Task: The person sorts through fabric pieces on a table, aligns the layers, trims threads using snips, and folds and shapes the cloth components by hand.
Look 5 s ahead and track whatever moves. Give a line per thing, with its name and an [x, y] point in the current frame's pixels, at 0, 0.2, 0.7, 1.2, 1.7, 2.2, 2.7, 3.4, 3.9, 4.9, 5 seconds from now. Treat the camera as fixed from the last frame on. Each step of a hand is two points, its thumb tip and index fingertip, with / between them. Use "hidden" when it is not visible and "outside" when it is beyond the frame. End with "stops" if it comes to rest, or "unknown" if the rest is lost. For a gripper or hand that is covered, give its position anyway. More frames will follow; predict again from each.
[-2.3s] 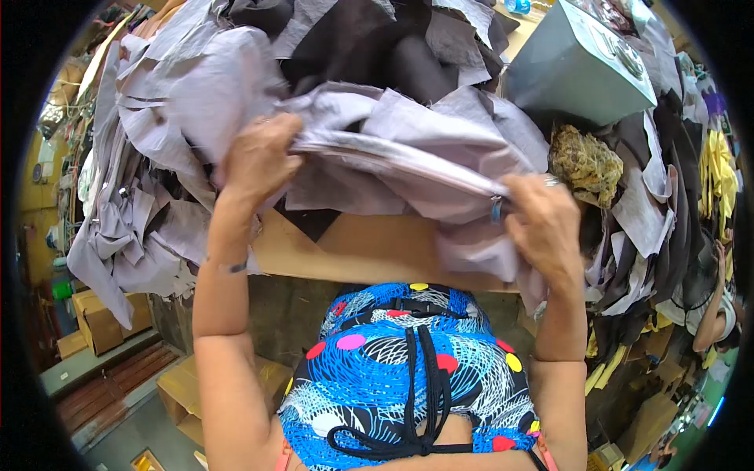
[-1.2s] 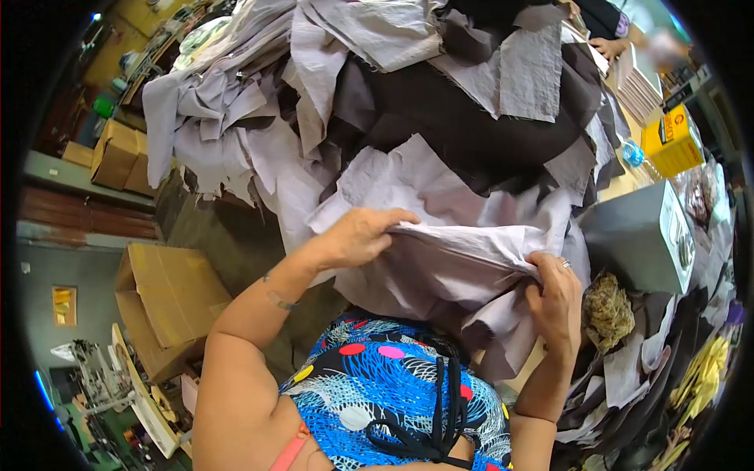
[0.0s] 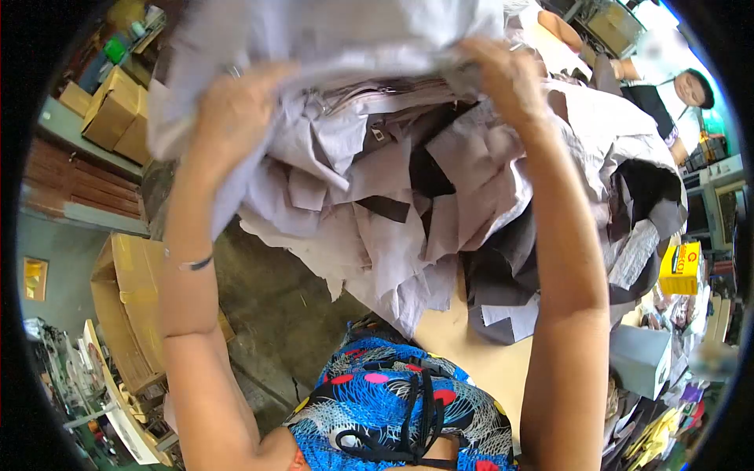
lavender fabric piece with zipper: [348, 41] [384, 75] [455, 62] [455, 62] [455, 62] [455, 62] [455, 62] hidden hidden hidden hidden
lavender fabric piece with dark lining: [613, 171] [613, 171] [613, 171] [586, 246] [614, 309] [591, 291] [628, 390] [569, 255] [553, 212] [599, 272] [592, 271]
left hand: [266, 97]/[288, 65] [272, 130]/[298, 94] [583, 206]/[602, 183] [594, 223]/[614, 207] [596, 344]/[597, 331] [530, 345]/[536, 328] [579, 334]/[595, 327] [605, 158]/[611, 141] [591, 80]/[590, 63] [540, 357]/[550, 345] [548, 365]/[557, 345]
right hand: [489, 64]/[468, 49] [478, 100]/[464, 80] [511, 356]/[510, 346] [527, 408]/[528, 404] [578, 376]/[583, 358] [596, 334]/[603, 323] [616, 441]/[627, 434] [575, 383]/[589, 376] [610, 375]/[610, 374] [595, 356]/[596, 340] [582, 356]/[580, 341]

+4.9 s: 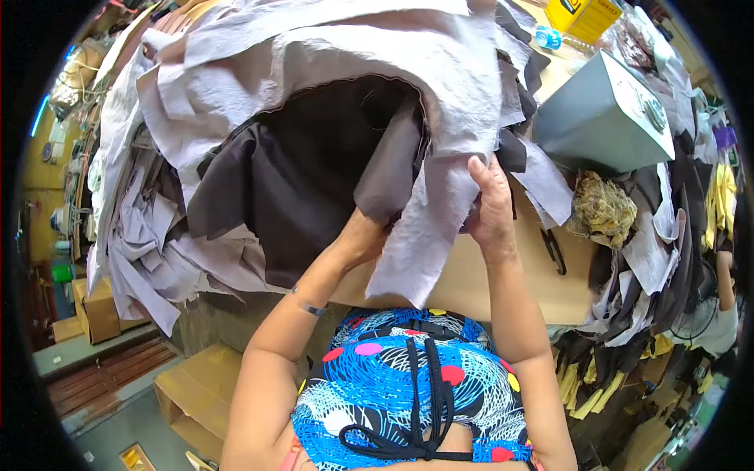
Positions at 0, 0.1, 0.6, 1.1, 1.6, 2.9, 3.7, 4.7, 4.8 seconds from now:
lavender fabric piece with dark lining: [330, 88] [329, 95] [367, 116] [375, 146] [376, 152] [379, 156] [382, 155] stops
left hand: [404, 224]/[410, 200] [423, 225]/[424, 192] [414, 179]/[425, 159] [399, 193]/[391, 176] [442, 270]/[443, 256] [456, 289]/[456, 282] [456, 291]/[454, 284] [452, 286]/[450, 282] [452, 285]/[450, 281]
right hand: [459, 165]/[451, 145] [446, 180]/[440, 164] [474, 199]/[469, 180] [486, 221]/[486, 207] [491, 215]/[506, 195] [481, 274]/[479, 268] [473, 289]/[469, 286] [465, 291]/[469, 287] [464, 293]/[468, 289]

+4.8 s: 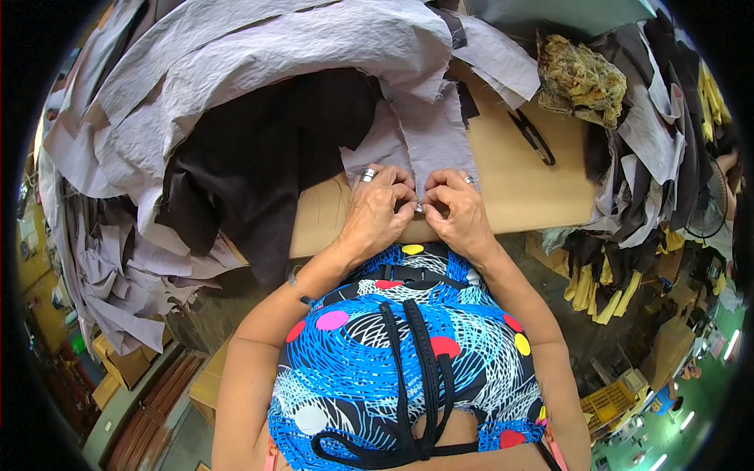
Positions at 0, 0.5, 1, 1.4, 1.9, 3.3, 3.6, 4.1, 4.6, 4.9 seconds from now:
right hand: [429, 209]/[432, 204] [427, 204]/[431, 201] [430, 211]/[429, 205] [433, 209]/[430, 204] [425, 208]/[428, 202] [422, 191]/[419, 187] [429, 206]/[430, 203] stops

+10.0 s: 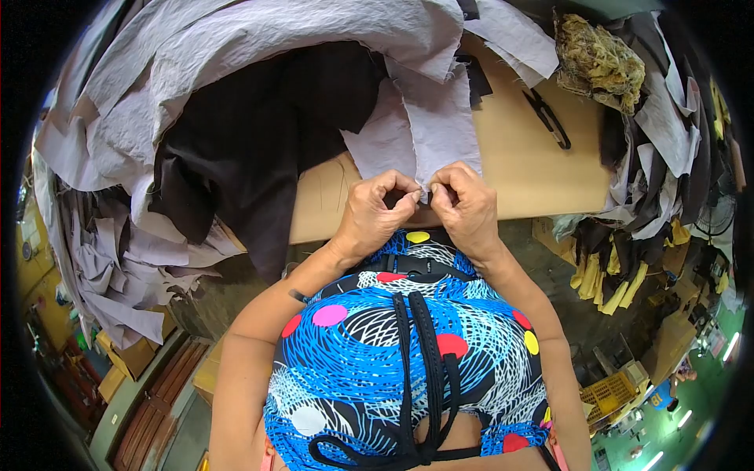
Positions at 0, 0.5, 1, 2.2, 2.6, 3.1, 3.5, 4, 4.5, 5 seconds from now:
right hand: [436, 188]/[437, 185] [434, 194]/[434, 189] [436, 197]/[433, 189] [429, 203]/[431, 195] [430, 202]/[432, 196] [429, 196]/[428, 195] stops

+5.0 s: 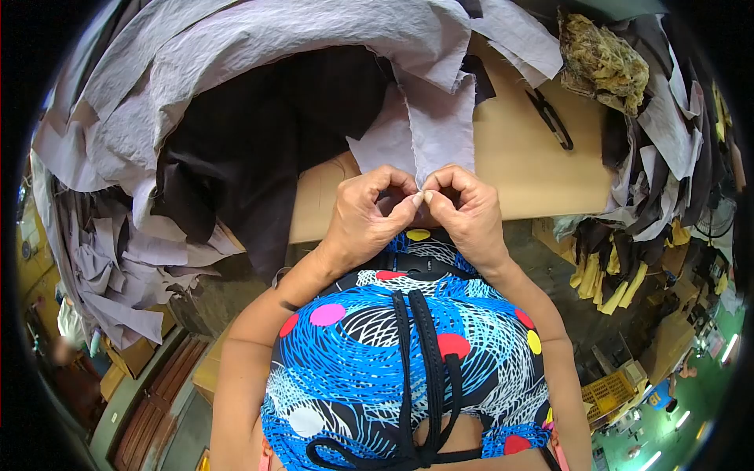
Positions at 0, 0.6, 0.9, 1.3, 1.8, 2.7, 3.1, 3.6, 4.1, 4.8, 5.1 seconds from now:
left hand: [415, 197]/[410, 192] [412, 192]/[411, 190] [417, 194]/[417, 189] [416, 191]/[414, 186] [416, 185]/[414, 180] [420, 176]/[418, 177] [422, 180]/[424, 181] [425, 171]/[422, 167] [432, 139]/[428, 144] [434, 140]/[428, 148] [429, 139]/[423, 140]
right hand: [428, 194]/[427, 193] [439, 186]/[437, 186] [431, 188]/[434, 185] [431, 187]/[429, 187] [434, 180]/[429, 181] [432, 177]/[432, 179] [432, 175]/[437, 172] [437, 171]/[440, 170] [442, 173]/[443, 169] [438, 166]/[447, 165] [440, 162]/[444, 160]

